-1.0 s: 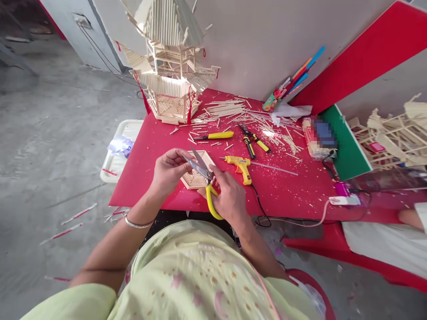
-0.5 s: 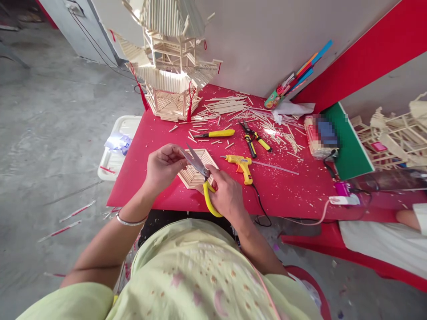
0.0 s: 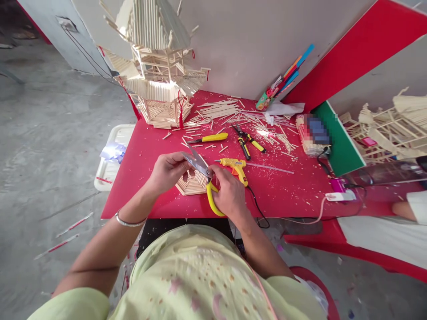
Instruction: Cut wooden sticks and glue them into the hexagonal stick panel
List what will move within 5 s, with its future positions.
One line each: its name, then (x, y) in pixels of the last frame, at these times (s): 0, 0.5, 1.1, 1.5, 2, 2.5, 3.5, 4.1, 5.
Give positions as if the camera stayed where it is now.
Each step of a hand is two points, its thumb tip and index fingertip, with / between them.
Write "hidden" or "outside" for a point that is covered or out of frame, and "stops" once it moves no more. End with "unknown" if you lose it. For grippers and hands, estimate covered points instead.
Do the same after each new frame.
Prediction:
scissors with yellow and red handles: (209, 177) (222, 164) (249, 169) (280, 195) (273, 190) stops
short wooden stick: (189, 158) (215, 144) (221, 149) (188, 165) (194, 169) (190, 167) (191, 167) (194, 168) (195, 167)
left hand: (198, 162)/(196, 166) (222, 150)/(219, 152) (227, 149)/(220, 152) (188, 166)/(186, 167) (196, 170)/(193, 172) (193, 168)/(185, 176) (185, 168)/(189, 169) (191, 168)/(191, 170) (191, 168)/(189, 171)
right hand: (210, 185)/(208, 167) (225, 172)/(222, 159) (246, 176)/(245, 167) (276, 202)/(282, 191) (195, 174)/(188, 163) (189, 167)/(187, 166) (195, 168)/(191, 168) (197, 169)/(194, 171) (199, 169)/(196, 173)

